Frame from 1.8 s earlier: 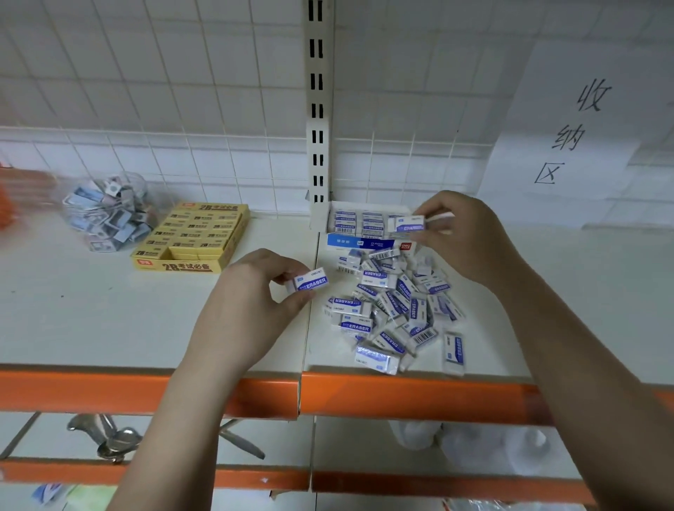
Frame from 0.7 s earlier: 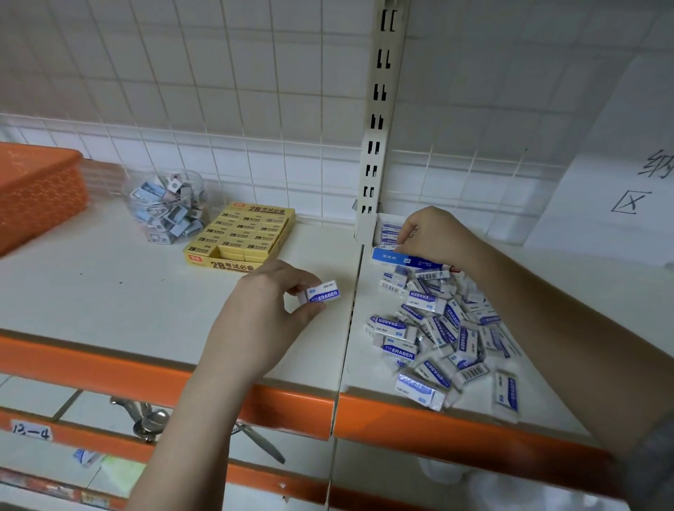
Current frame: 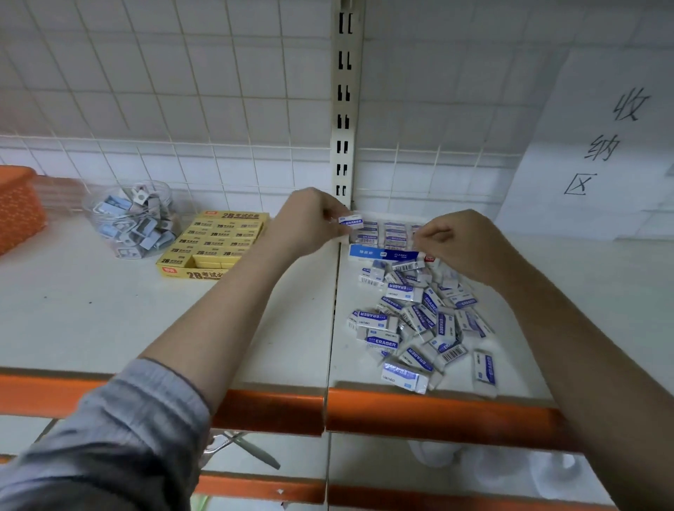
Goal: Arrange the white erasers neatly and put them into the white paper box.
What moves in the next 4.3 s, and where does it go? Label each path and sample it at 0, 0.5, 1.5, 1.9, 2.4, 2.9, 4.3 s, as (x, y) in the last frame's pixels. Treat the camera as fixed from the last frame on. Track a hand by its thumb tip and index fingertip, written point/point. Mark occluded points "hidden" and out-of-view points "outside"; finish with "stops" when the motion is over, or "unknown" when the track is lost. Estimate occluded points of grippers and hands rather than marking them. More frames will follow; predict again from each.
white eraser with blue sleeve: (351, 221) (367, 231) hidden hidden hidden hidden hidden
white eraser with blue sleeve: (403, 292) (401, 291) (462, 267) (471, 258) (478, 269) (452, 263) (394, 245)
white eraser with blue sleeve: (375, 319) (375, 319) (375, 319) (375, 319) (371, 320) (344, 285) (336, 264)
left hand: (350, 227)/(350, 215) (364, 235)/(364, 226) (362, 239)/(364, 235) (382, 274)/(385, 271) (374, 321)/(377, 305) (346, 287)/(354, 274) (338, 268)/(339, 247)
right hand: (413, 239)/(410, 238) (404, 296)/(404, 277) (470, 277)/(469, 264) (465, 271)/(469, 264) (458, 276)/(470, 244) (455, 274)/(456, 254) (398, 249)/(403, 244)

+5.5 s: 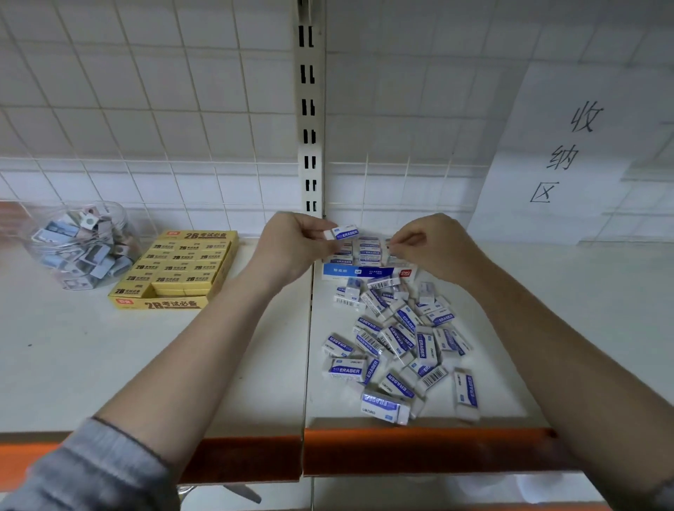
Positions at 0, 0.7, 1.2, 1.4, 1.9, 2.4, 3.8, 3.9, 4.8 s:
white eraser with blue sleeve: (427, 292) (427, 292) (427, 292) (427, 292) (429, 288) (477, 309) (407, 249) (402, 254) hidden
white eraser with blue sleeve: (353, 288) (353, 288) (353, 288) (353, 288) (352, 290) hidden (332, 298) (327, 296) (329, 292)
left hand: (339, 242)/(336, 229) (367, 261)/(366, 254) (361, 254)/(360, 248) (354, 261)/(358, 264) (349, 275)/(343, 284) (372, 285)/(355, 287) (328, 303)/(333, 281) (325, 300)/(332, 280) (332, 303)/(333, 280)
right hand: (392, 247)/(387, 245) (440, 313)/(438, 312) (436, 290)/(436, 293) (421, 280)/(433, 295) (421, 283)/(436, 282) (470, 301)/(473, 291) (402, 256)/(408, 242) (397, 261)/(402, 245) (404, 257)/(414, 249)

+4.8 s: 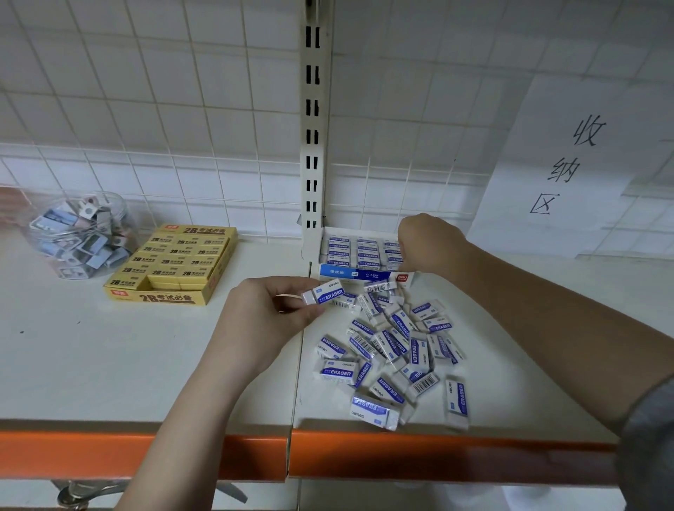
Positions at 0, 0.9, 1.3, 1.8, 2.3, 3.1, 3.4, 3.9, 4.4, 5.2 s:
white eraser with blue sleeve: (324, 293) (395, 254) hidden hidden hidden hidden hidden hidden hidden hidden
white eraser with blue sleeve: (332, 348) (332, 348) (332, 348) (332, 348) (332, 348) (332, 348) (332, 348) (332, 348) (332, 345) (321, 305)
white eraser with blue sleeve: (380, 286) (380, 286) (380, 286) (380, 286) (380, 286) (380, 286) (380, 286) (380, 286) (380, 286) (435, 290)
left hand: (327, 304)/(329, 282) (393, 254)/(389, 244) (385, 265)/(390, 260) (385, 264)/(385, 255) (338, 259)/(330, 247) (330, 246)/(332, 236) (325, 251)/(327, 242) (319, 287)/(325, 278) (330, 347)/(343, 333) (315, 304)/(328, 289)
right hand: (403, 262)/(412, 255) (454, 315)/(453, 320) (463, 340)/(462, 344) (454, 325)/(451, 331) (397, 266)/(393, 251) (373, 269)/(375, 258) (374, 270)/(377, 259) (383, 257)/(383, 258) (384, 292)/(395, 293) (438, 291)/(425, 266)

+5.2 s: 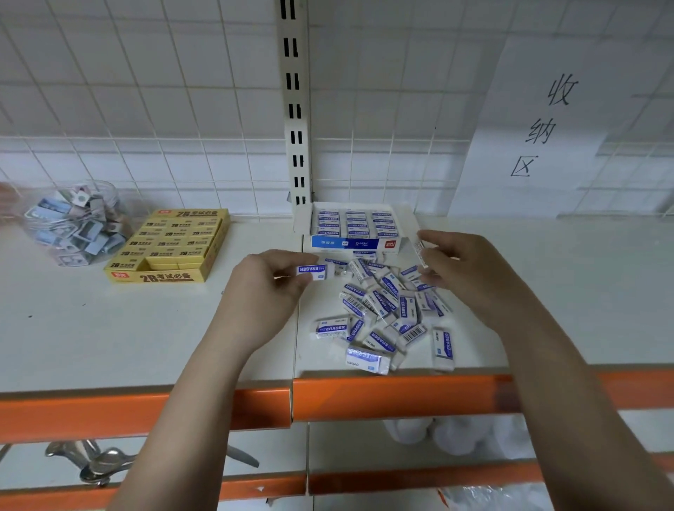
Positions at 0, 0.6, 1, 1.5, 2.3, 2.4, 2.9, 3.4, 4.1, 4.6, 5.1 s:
white eraser with blue sleeve: (313, 271) (318, 257) (312, 246) (288, 240) (274, 240) (274, 242) (304, 204) (323, 212) (357, 205) (342, 224) (329, 234)
white eraser with blue sleeve: (420, 251) (405, 265) (397, 243) (350, 223) hidden hidden hidden hidden hidden hidden hidden
white eraser with blue sleeve: (332, 326) (332, 326) (332, 326) (332, 326) (332, 326) (332, 326) (332, 326) (332, 326) (332, 326) (333, 326) (286, 256)
left hand: (307, 269)/(319, 255) (318, 262)/(322, 244) (311, 253)/(313, 230) (288, 246)/(291, 228) (273, 244)/(276, 228) (273, 246)/(276, 230) (303, 208)/(299, 201) (320, 213)/(329, 204) (319, 231)/(325, 234) (335, 336)/(349, 322) (290, 263)/(296, 249)
right hand: (422, 250)/(409, 229) (397, 274)/(393, 237) (388, 246)/(378, 226) (345, 225)/(344, 215) (334, 237)/(342, 233) (332, 237)/(341, 232) (350, 217)/(359, 217) (387, 231)/(392, 234) (354, 200)/(353, 190) (345, 219)/(343, 218) (330, 231)/(339, 232)

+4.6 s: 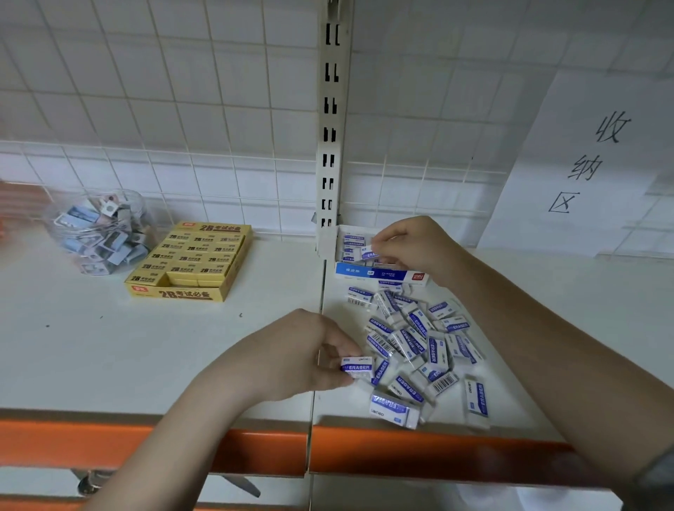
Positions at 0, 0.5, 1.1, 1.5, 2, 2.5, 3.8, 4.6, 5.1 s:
white eraser with blue sleeve: (370, 252) (354, 260) hidden hidden hidden hidden hidden hidden hidden
white eraser with blue sleeve: (357, 366) (312, 285) (324, 255) (389, 252) hidden hidden hidden hidden hidden
white eraser with blue sleeve: hidden hidden hidden hidden hidden hidden (349, 294) (365, 272) (367, 277)
white eraser with blue sleeve: (437, 351) (437, 351) (437, 351) (437, 351) (437, 351) (437, 351) (437, 351) (445, 318) (448, 283)
left hand: (359, 378)/(374, 362) (315, 293)/(323, 280) (330, 260)/(331, 251) (386, 263)/(383, 254) (380, 264)/(382, 264) (365, 246)/(365, 248) (336, 288)/(344, 293) (362, 283)/(374, 252) (375, 287)/(382, 266)
right hand: (373, 247)/(371, 246) (355, 258)/(364, 258) (389, 243)/(393, 250) (440, 298)/(440, 302) (457, 306)/(455, 311) (436, 270)/(431, 277) (416, 274)/(402, 268) (428, 334)/(432, 294) (434, 297)/(436, 270)

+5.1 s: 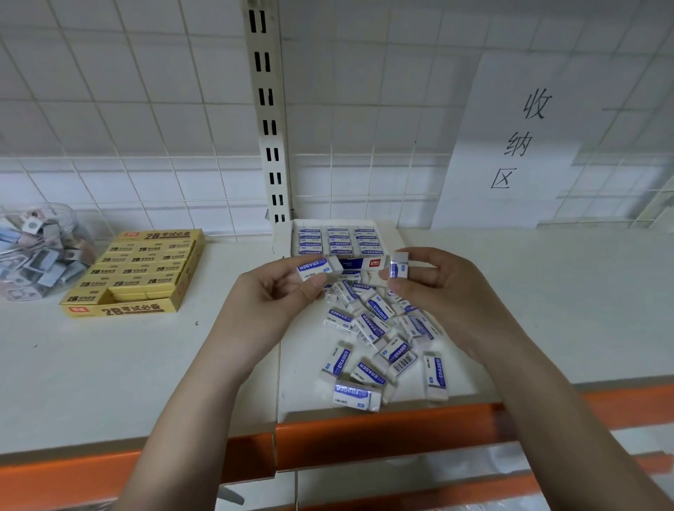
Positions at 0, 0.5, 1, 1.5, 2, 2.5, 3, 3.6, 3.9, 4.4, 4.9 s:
white eraser with blue sleeve: (318, 269) (294, 280) (279, 289) (295, 247) (371, 240) (376, 253) hidden hidden hidden hidden hidden
white eraser with blue sleeve: (398, 267) (366, 235) hidden hidden hidden hidden hidden hidden hidden hidden hidden
left hand: (326, 278)/(333, 257) (284, 279)/(303, 262) (270, 282)/(284, 258) (293, 252)/(298, 237) (366, 240)/(381, 227) (374, 250)/(389, 253) (375, 255)/(385, 254) (364, 257)/(372, 251) (360, 261)/(372, 253) (344, 274)/(353, 274) (331, 324)/(346, 305)
right hand: (387, 281)/(386, 255) (369, 235)/(360, 230) (342, 256)/(343, 252) (365, 238)/(368, 240) (396, 356)/(409, 329) (400, 351)/(410, 329) (402, 347)/(409, 326) (404, 342)/(407, 323) (405, 340)/(407, 324) (436, 312)/(430, 298) (434, 315)/(433, 289)

